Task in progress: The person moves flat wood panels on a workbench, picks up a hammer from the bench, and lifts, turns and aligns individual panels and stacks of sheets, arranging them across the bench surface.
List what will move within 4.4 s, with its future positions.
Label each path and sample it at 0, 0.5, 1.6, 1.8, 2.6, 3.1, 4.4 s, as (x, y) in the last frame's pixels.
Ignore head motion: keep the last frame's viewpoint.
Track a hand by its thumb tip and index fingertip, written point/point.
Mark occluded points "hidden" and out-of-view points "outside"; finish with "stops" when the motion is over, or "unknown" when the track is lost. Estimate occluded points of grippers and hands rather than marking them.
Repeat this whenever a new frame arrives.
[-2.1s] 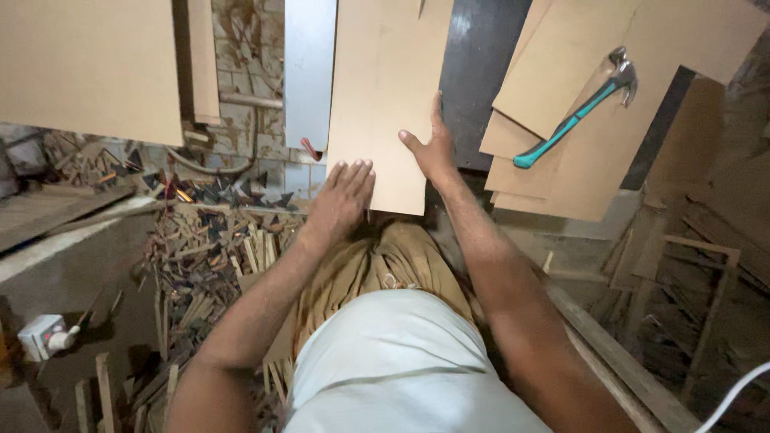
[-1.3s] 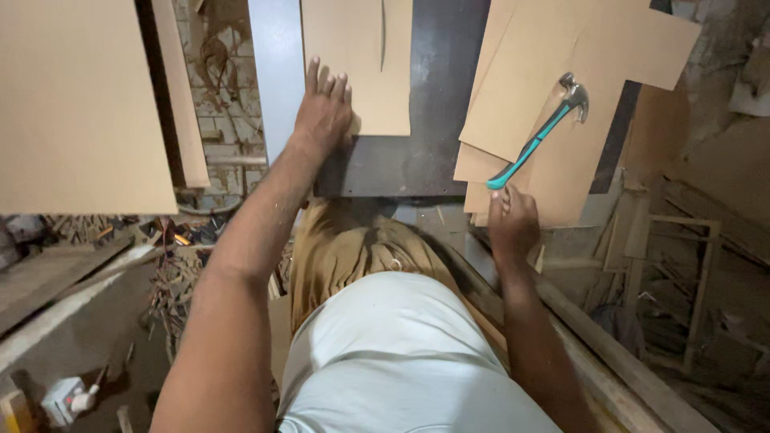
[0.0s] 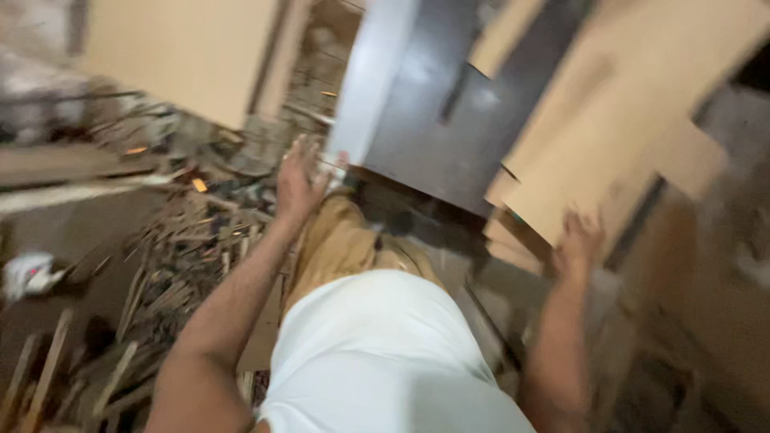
long fibreboard panel: (602, 132) (587, 159) stops
large fibreboard sheet: (174, 48) outside outside (332, 74) (433, 199) (446, 176) (480, 71)
left hand: (332, 168)/(315, 138) (116, 40)/(76, 19) (166, 84)/(153, 56) (273, 147)/(265, 116) (358, 223)/(350, 195) (375, 243)/(358, 194) (423, 107)/(433, 82)
right hand: (564, 211)/(574, 209) (293, 128)/(300, 113) (310, 134)/(323, 125) (388, 214)/(415, 200) (444, 294)/(471, 275) (465, 253)/(489, 238) (486, 155)/(475, 133)

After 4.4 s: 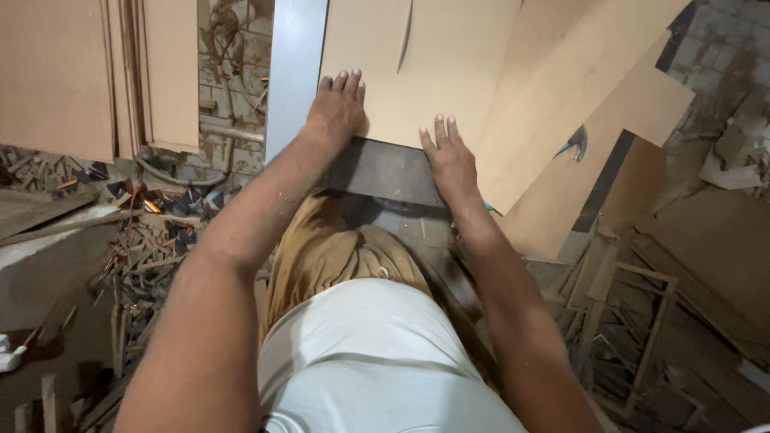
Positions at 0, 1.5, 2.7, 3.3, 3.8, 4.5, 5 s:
long fibreboard panel: hidden (521, 84) (518, 107) (518, 107) (518, 107) (518, 107) hidden
long fibreboard panel: hidden (762, 300) (357, 196) (368, 133) (380, 74) outside (557, 96)
left hand: (358, 104)/(364, 72) (515, 189)/(538, 153) (314, 272)/(307, 247) (345, 211)/(352, 186) (363, 105)/(372, 74) outside (497, 194)/(525, 177)
right hand: (437, 147)/(421, 125) (688, 395)/(694, 390) (371, 259)/(398, 230) (392, 168)/(416, 131) (443, 253)/(455, 236) (541, 159)/(550, 162) (558, 146)/(562, 151)

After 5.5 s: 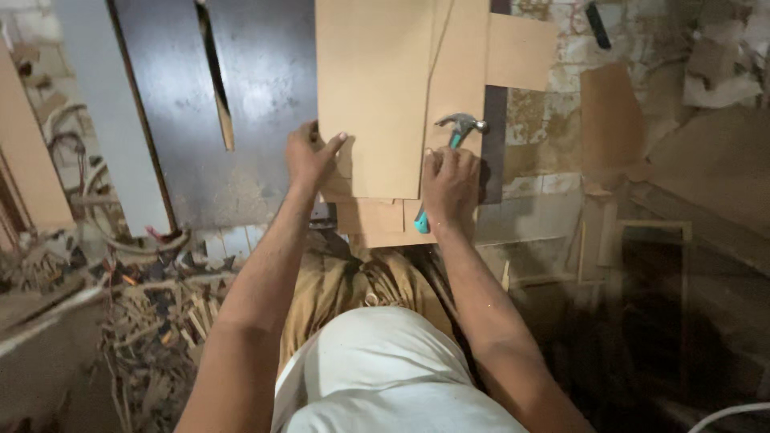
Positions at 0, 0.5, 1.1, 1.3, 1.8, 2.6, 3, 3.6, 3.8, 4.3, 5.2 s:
teal-handled claw hammer: (448, 156) (427, 181) stops
stack of fibreboard strips: (373, 96) (377, 88) (322, 109) (301, 163) (299, 160) (289, 177) (299, 174) (191, 207) (131, 204) (209, 228) (290, 207)
thin fibreboard strip: hidden hidden hidden hidden hidden hidden (260, 132) (480, 76) (465, 73) stops
reddish fibreboard strip: hidden hidden (336, 108) (336, 108) (336, 108) (336, 108) (336, 108) (336, 108) (336, 108) (476, 129) (218, 189)
left hand: (348, 131)/(320, 116) (365, 131)/(341, 124) (234, 217)/(222, 209) (239, 211)/(238, 203) (213, 238)/(192, 235) (226, 239)/(206, 233) (231, 236)/(206, 234) (85, 359)/(64, 366) (52, 390)/(37, 395) (74, 313)/(57, 321) (190, 241)/(175, 241)
right hand: (425, 150)/(441, 149) (382, 141)/(389, 133) (393, 164)/(418, 130) (344, 172)/(336, 134) (415, 93)/(420, 64) (355, 116)/(355, 96) (384, 76)/(369, 70) (479, 115)/(502, 94) (378, 169)/(421, 132) (490, 155)/(507, 146) (318, 163)/(335, 157)

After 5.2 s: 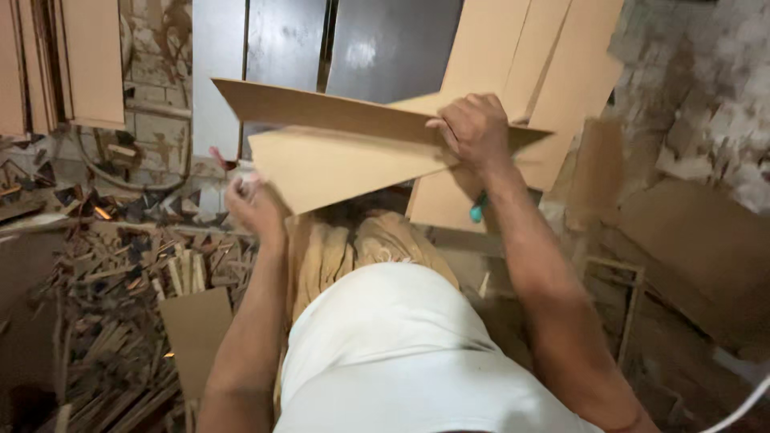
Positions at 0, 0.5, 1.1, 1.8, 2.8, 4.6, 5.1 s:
stack of fibreboard strips: (355, 166) (371, 149) (387, 131) (390, 125) (382, 118) outside (418, 42)
reddish fibreboard strip: (379, 118) (384, 155) hidden hidden hidden hidden hidden
left hand: (252, 175)/(232, 172) (280, 170)/(264, 164) (278, 146)/(258, 123) (274, 134)/(249, 102) (261, 142)/(279, 70) outside unknown
right hand: (428, 126)/(446, 124) (419, 138)/(426, 84) (470, 140)/(475, 121) (497, 139)/(519, 112) (465, 142)/(507, 124) (383, 45)/outside (383, 87)/(371, 20)

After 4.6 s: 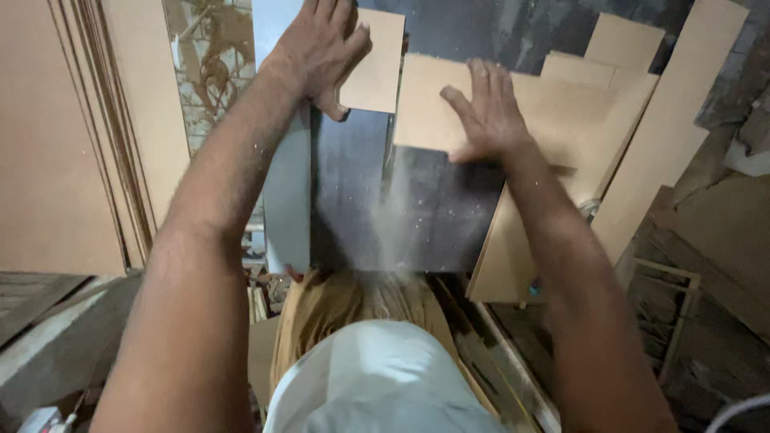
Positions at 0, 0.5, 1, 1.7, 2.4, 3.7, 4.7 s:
stack of fibreboard strips: (481, 111) (493, 159) (485, 169) (475, 222) (458, 234) (421, 189) (482, 101)
stack of square fibreboard pieces: (367, 60) (351, 27) outside (49, 175) stops
right hand: (454, 159)/(445, 87) (455, 201)/(443, 139) (445, 180)/(451, 121) (444, 224)/(444, 210) (522, 233)/(544, 213) (486, 196)/(498, 183) (519, 114)/(536, 100)

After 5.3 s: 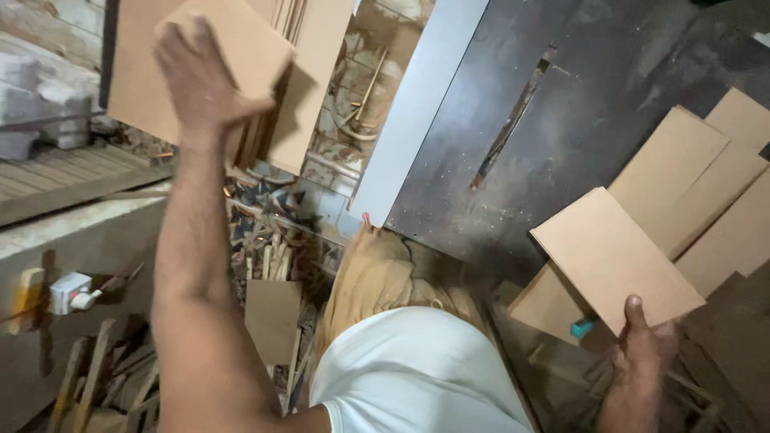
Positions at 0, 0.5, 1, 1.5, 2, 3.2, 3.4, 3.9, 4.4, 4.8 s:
stack of fibreboard strips: (616, 261) (525, 248) (486, 230) (477, 202) (476, 199) (501, 152) (512, 133) (523, 60) (405, 113) (471, 245)
stack of square fibreboard pieces: (235, 51) (219, 64) stops
stack of small fibreboard offcuts: hidden hidden hidden hidden hidden hidden hidden (615, 72) (729, 176) (720, 209)
left hand: (279, 94)/(195, 10) (320, 131)/(265, 90) (434, 215)/(442, 194) (437, 201)/(434, 162) (419, 219)/(463, 161) (438, 175)/(489, 111) (449, 156)/(499, 91) (476, 96)/(532, 22) (392, 186)/(387, 71) (480, 288)/(452, 225)
right hand: (629, 296)/(664, 288) (550, 280)/(572, 275) (518, 237)/(529, 233) (502, 225)/(515, 217) (495, 220)/(511, 212) (513, 203)/(528, 173) (522, 187)/(541, 154) (562, 117)/(597, 77) (708, 187)/(725, 186) (478, 256)/(482, 241)

